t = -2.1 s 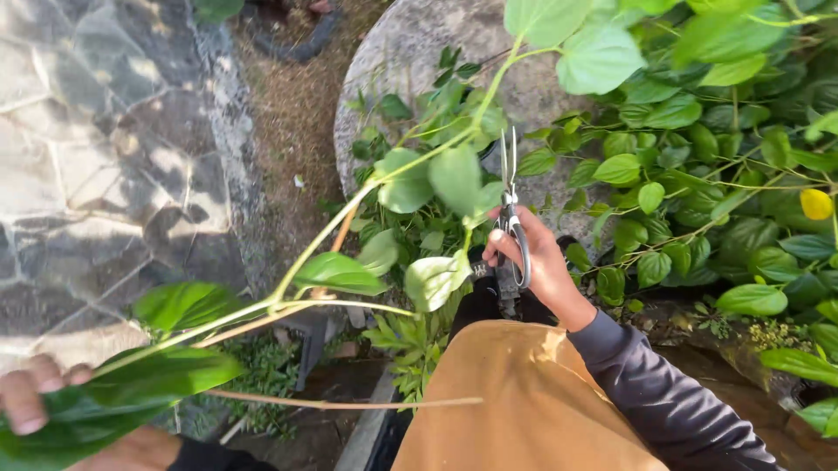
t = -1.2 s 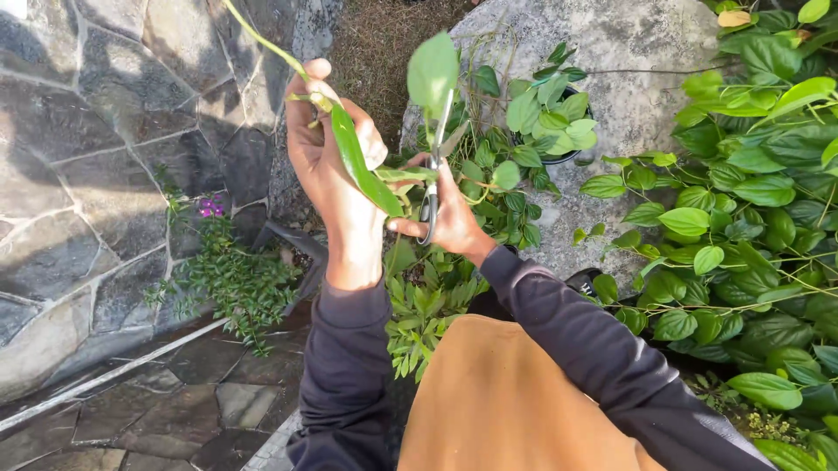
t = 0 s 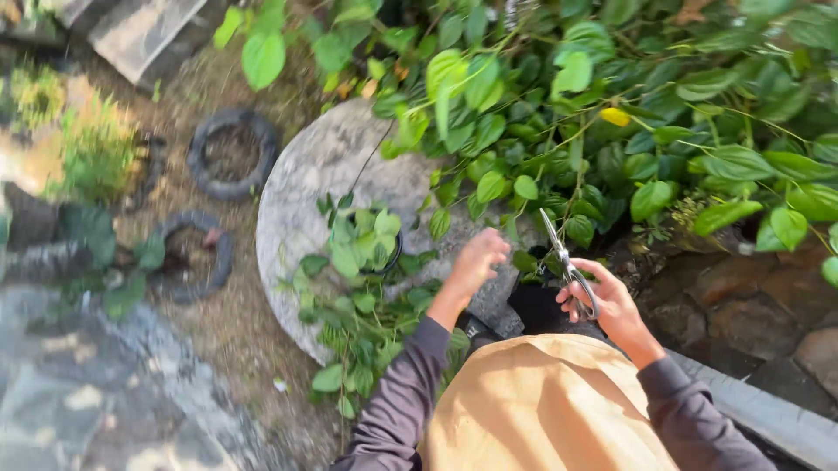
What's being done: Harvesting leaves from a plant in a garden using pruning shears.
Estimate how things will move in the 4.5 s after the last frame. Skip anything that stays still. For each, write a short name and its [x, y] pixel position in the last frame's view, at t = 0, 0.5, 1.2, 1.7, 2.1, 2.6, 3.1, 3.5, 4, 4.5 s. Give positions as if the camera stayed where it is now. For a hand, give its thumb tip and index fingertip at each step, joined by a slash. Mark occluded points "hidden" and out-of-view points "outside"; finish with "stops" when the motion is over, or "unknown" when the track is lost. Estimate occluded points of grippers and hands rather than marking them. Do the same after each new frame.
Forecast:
black and white handled scissors: [566, 262] [631, 207] [713, 51] outside outside outside outside outside outside outside
left hand: [494, 246]/[495, 237] [642, 186]/[646, 205] [632, 9]/[624, 5] outside outside outside outside outside outside outside
right hand: [570, 286]/[564, 264] [630, 240]/[623, 213] [721, 71]/[708, 62] outside outside outside outside outside outside outside

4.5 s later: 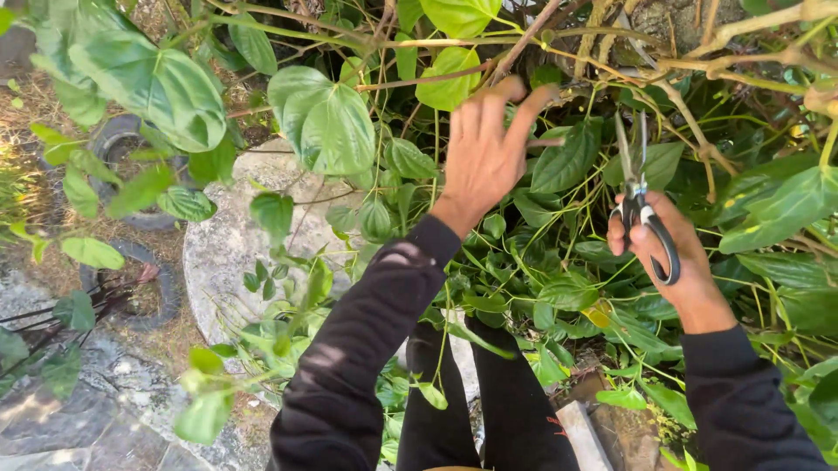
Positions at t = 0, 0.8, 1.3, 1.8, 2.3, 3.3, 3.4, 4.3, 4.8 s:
black and white handled scissors: [635, 196] [655, 194] [690, 171] [689, 146] [689, 146] [688, 101] [686, 113] [696, 90] [655, 163]
bunch of woody leafy vine stems: [491, 150] [528, 131] [537, 141] [532, 138] [531, 142] [540, 148] [541, 148] [531, 146] [521, 132]
left hand: [507, 132]/[542, 85] [594, 111]/[595, 94] [587, 135]/[579, 122] [582, 140]/[589, 136] [583, 139]/[579, 124] [587, 139]/[588, 133] [585, 136]/[586, 129] [576, 134]/[563, 119] [579, 139]/[576, 108]
right hand: [637, 228]/[621, 200] [646, 223]/[636, 199] [681, 197]/[674, 185] [682, 170]/[678, 164] [692, 174]/[678, 168] [681, 125]/[658, 113] [667, 137]/[654, 126] [664, 124]/[662, 120] [668, 207]/[642, 183]

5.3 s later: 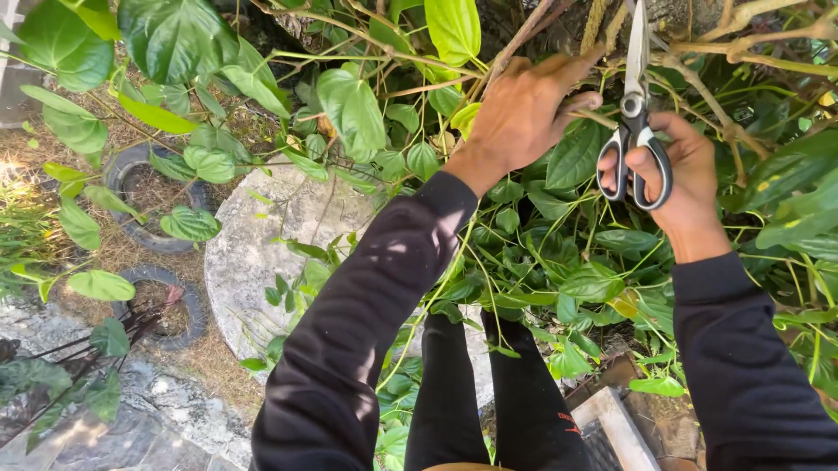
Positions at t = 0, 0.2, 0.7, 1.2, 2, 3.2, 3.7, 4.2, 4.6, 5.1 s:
black and white handled scissors: [634, 109] [648, 70] [626, 53] [621, 42] [687, 76] outside [719, 42] [669, 40] [641, 22] [659, 17]
bunch of woody leafy vine stems: [511, 118] [509, 89] [499, 62] [496, 67] [509, 111] [453, 97] [450, 109] [458, 108] [453, 109] [457, 96]
left hand: [595, 105]/[602, 40] [577, 60]/[571, 31] [551, 33]/outside [541, 50]/[552, 6] [563, 108]/[560, 94] [517, 75]/[510, 19] [507, 95]/[504, 63] [514, 91]/[506, 54] [514, 93]/[506, 64] [518, 72]/[506, 21]
right hand: [630, 151]/[629, 128] [622, 119]/[636, 90] [620, 72]/[622, 74] [600, 76]/[614, 72] [675, 124]/[673, 102] [627, 29]/outside [648, 25]/[662, 45] [638, 59]/[616, 44] [591, 18]/[600, 18] [625, 37]/[621, 15]

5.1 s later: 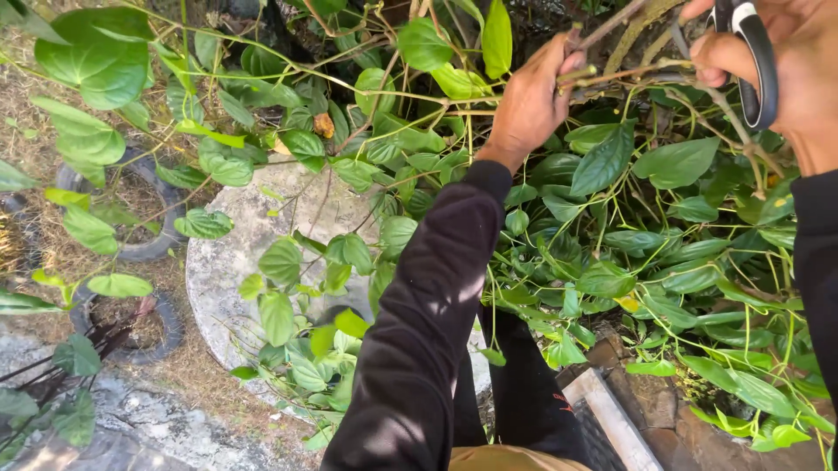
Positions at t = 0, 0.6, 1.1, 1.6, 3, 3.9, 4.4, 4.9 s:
black and white handled scissors: [744, 33] [664, 117] [494, 342] outside outside outside [643, 382] [628, 296]
bunch of woody leafy vine stems: [504, 98] [434, 180] outside outside outside hidden hidden hidden
left hand: [568, 76]/[567, 25] [454, 182]/[451, 177] outside outside outside outside/[550, 457] [675, 404]/[665, 375] [619, 311]/[609, 258]
right hand: [704, 50]/[703, 28] [630, 177]/[627, 147] [461, 381]/[457, 334] outside outside outside [654, 409]/[655, 373] [638, 338]/[614, 312]

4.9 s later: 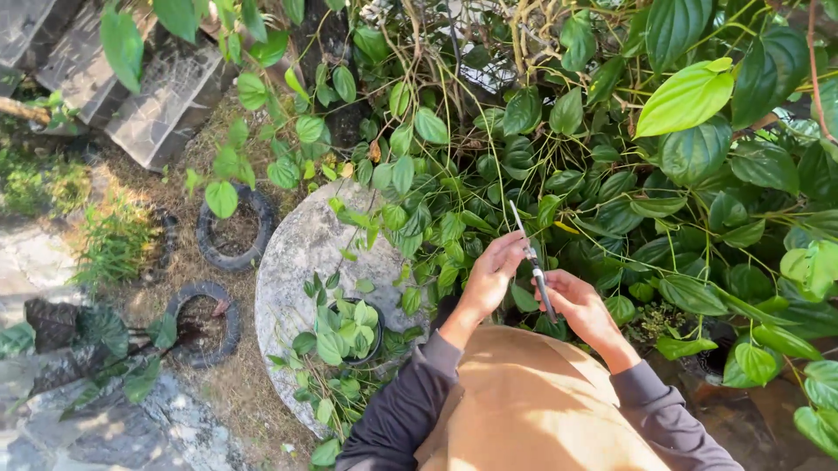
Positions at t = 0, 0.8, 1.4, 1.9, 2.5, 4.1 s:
black and white handled scissors: [532, 258] [519, 191] [536, 116] [548, 97] [509, 96] [480, 79]
bunch of thin green vine stems: hidden hidden hidden [462, 53] [462, 53] [438, 86]
left hand: [516, 252]/[519, 235] [390, 159]/[408, 158] [392, 109]/[405, 109] [419, 77]/[429, 81] [458, 79]/[447, 91] [463, 97]/[459, 98]
right hand: [544, 291]/[534, 282] [526, 217]/[508, 216] [549, 137]/[528, 142] [559, 113]/[542, 125] [515, 102]/[513, 112] [489, 66]/[497, 83]

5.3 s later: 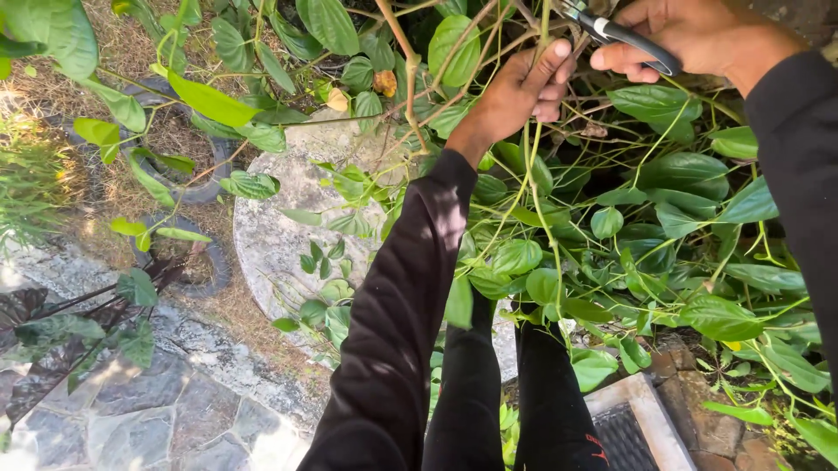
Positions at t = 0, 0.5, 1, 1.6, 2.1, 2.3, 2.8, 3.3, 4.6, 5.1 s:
black and white handled scissors: [596, 26] [603, 21] [587, 55] [567, 27] [570, 37] [573, 40] [568, 39] [590, 50] [625, 69] [615, 67]
bunch of thin green vine stems: [534, 131] [527, 181] [477, 113] [485, 101] [480, 102] [482, 104] [490, 121] [476, 114] [493, 111] [458, 167]
left hand: [562, 47]/[554, 83] [548, 121]/[548, 146] [472, 11]/outside [513, 29]/[506, 37] [508, 27]/[515, 48] [512, 22]/[521, 42] [519, 40]/[546, 54] [513, 31]/[506, 59] [523, 50]/[515, 64] [414, 132]/[425, 125]
right hand: [594, 60]/[615, 76] [578, 32]/[603, 48] [574, 82]/[620, 95] [554, 59]/[601, 56] [559, 64]/[576, 73] [559, 57]/[561, 66] [543, 65]/[578, 61] [563, 67]/[558, 71] [569, 59]/[581, 66] [596, 104]/[601, 125]

